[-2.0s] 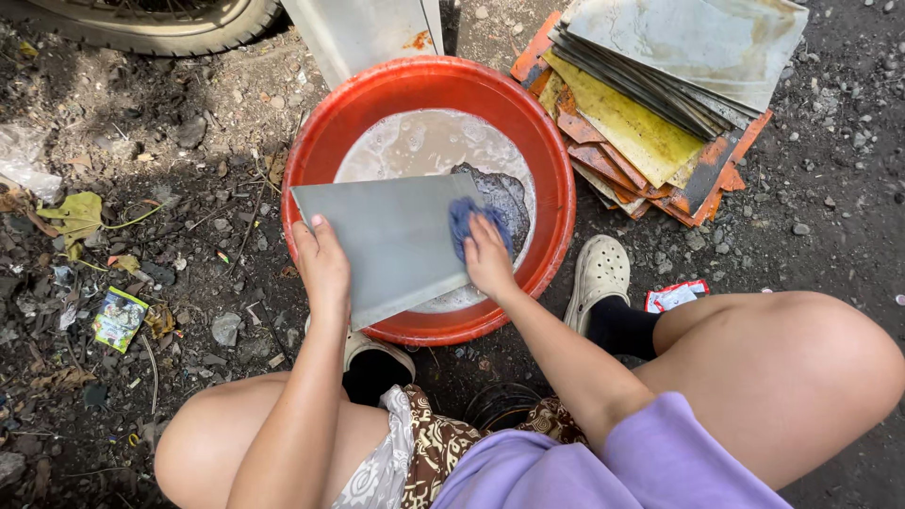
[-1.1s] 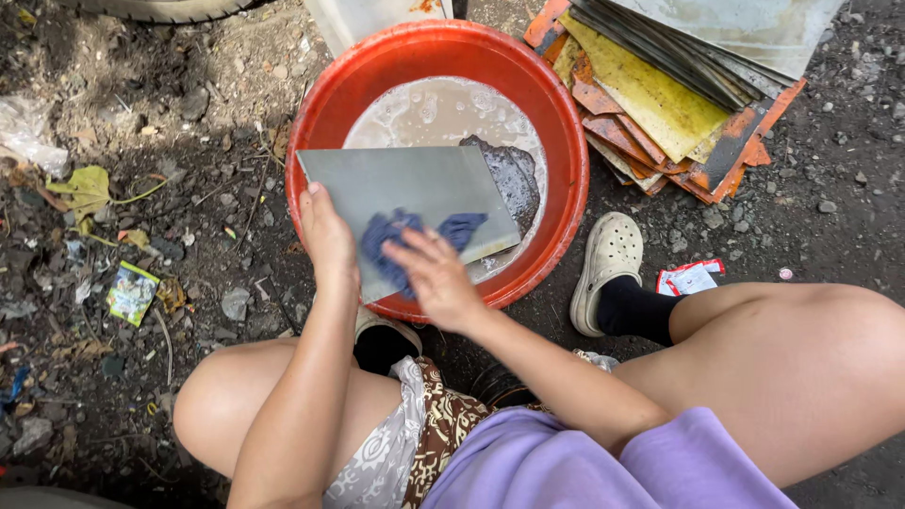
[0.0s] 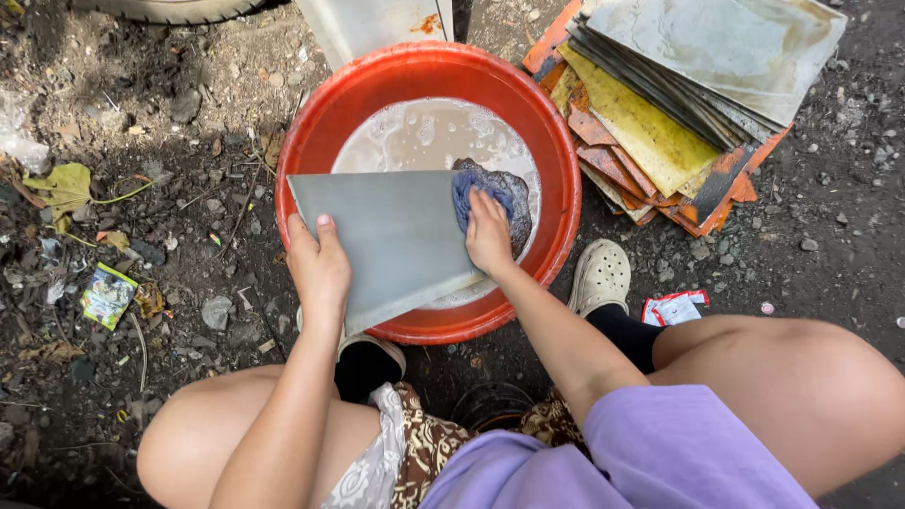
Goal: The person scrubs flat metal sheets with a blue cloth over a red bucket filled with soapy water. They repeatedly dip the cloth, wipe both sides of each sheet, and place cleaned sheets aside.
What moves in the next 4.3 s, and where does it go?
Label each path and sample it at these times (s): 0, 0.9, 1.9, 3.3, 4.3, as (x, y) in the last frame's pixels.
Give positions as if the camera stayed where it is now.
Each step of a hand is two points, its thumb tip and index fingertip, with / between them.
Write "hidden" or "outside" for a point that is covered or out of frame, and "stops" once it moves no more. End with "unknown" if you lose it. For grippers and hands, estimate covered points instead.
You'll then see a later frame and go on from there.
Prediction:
gray metal sheet: (390, 240) (473, 279) (422, 254) (418, 230) (415, 222)
blue cloth: (478, 197) hidden (530, 286) (407, 167) (500, 200)
left hand: (324, 226)/(318, 222) (482, 330)/(493, 324) (334, 235)/(356, 213) (378, 211)/(347, 172) (377, 217)/(344, 176)
right hand: (473, 216)/(473, 191) (512, 243)/(495, 245) (531, 252)/(527, 256) (422, 196)/(416, 167) (490, 218)/(492, 196)

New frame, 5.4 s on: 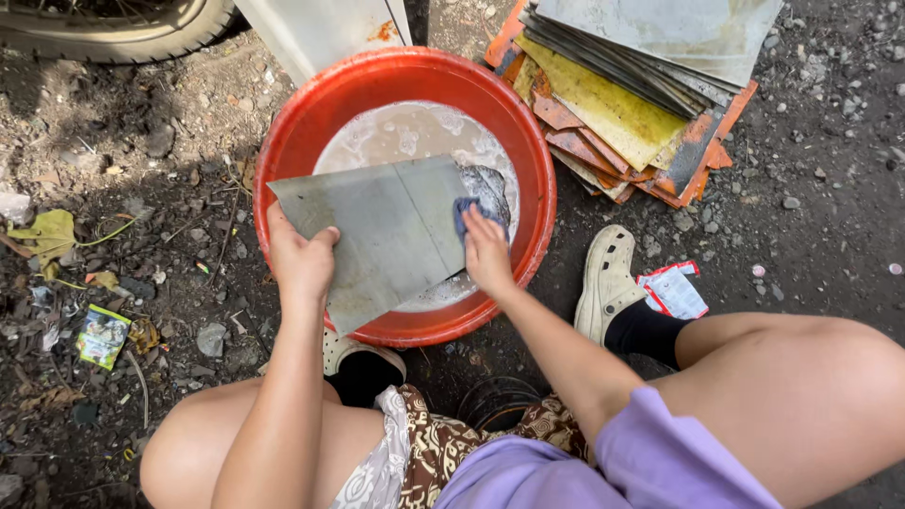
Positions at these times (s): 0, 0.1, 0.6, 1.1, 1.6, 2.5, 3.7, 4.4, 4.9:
blue cloth: (472, 218) (462, 206) (467, 212) (420, 134) (490, 177) (338, 212) (468, 207) (444, 159) (451, 174)
left hand: (333, 229)/(285, 184) (330, 227)/(286, 185) (334, 230)/(282, 183) (330, 231)/(279, 194) (332, 234)/(290, 202) (324, 236)/(288, 200) (334, 229)/(288, 184) (325, 229)/(277, 193) (329, 233)/(287, 198)
right hand: (464, 229)/(458, 203) (452, 218)/(451, 196) (463, 228)/(459, 204) (427, 138)/(419, 129) (472, 166)/(460, 166) (350, 232)/(331, 197) (471, 217)/(473, 196) (434, 172)/(439, 149) (445, 195)/(445, 178)

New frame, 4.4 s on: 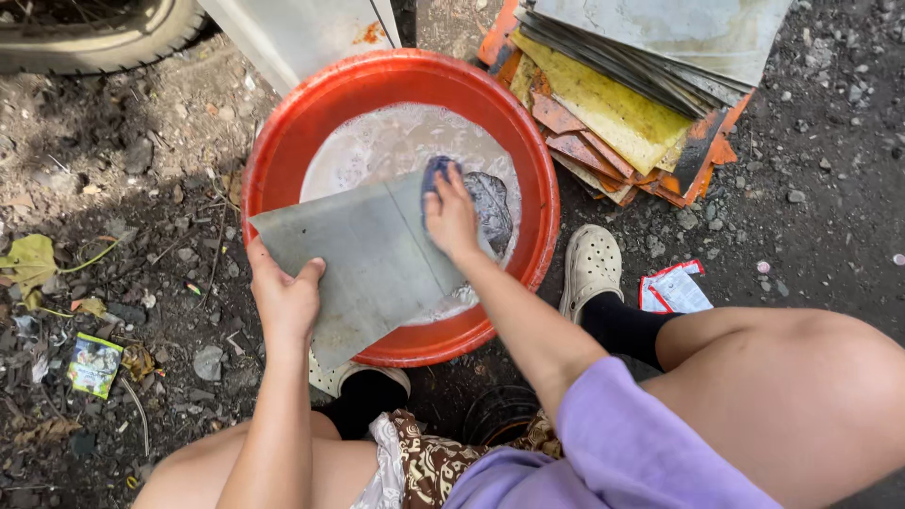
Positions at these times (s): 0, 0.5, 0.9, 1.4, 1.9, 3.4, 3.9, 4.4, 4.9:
gray metal sheet: (368, 259) (363, 256) (369, 270) (379, 265) (393, 264) (451, 242) (448, 243) (412, 270) (363, 263)
blue cloth: (438, 180) (446, 195) (457, 221) (371, 175) (378, 198) (469, 81) (476, 99) (298, 193) (375, 217)
left hand: (317, 260)/(267, 225) (320, 265)/(277, 229) (324, 263)/(279, 225) (334, 264)/(291, 226) (352, 260)/(308, 218) (401, 190)/(397, 173) (410, 230)/(403, 191) (370, 267)/(346, 244) (314, 270)/(281, 250)
right hand: (429, 193)/(434, 169) (440, 216)/(440, 198) (454, 235)/(451, 215) (391, 181)/(382, 164) (391, 177)/(385, 171) (493, 6)/(491, 22) (474, 20)/(479, 17) (301, 155)/(307, 151) (387, 238)/(373, 215)

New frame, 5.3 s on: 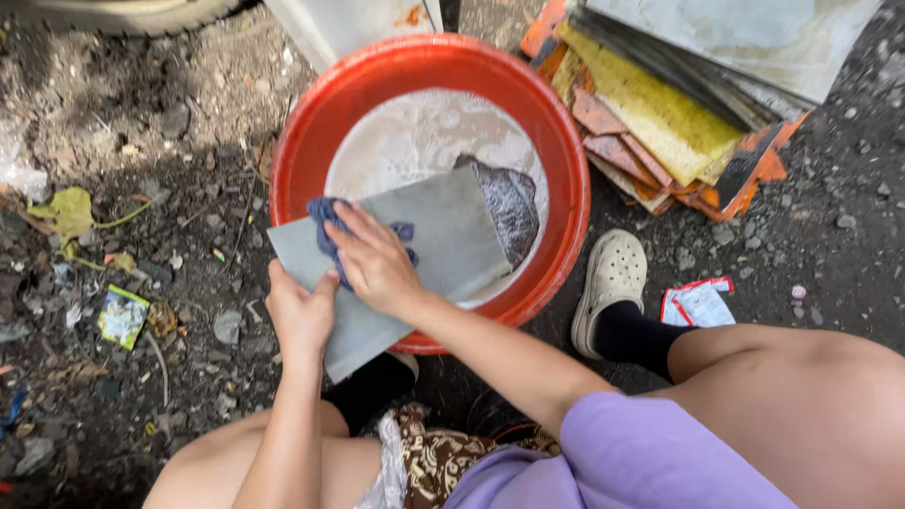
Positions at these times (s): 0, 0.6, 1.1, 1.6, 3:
blue cloth: (342, 233) (490, 241) (481, 245) (472, 149) (459, 196)
left hand: (332, 285)/(302, 276) (331, 277)/(289, 259) (330, 274)/(289, 256) (329, 276)/(305, 259) (325, 265)/(290, 233)
right hand: (353, 272)/(341, 249) (490, 258)/(487, 240) (477, 248)/(473, 227) (469, 147)/(461, 134) (442, 228)/(450, 200)

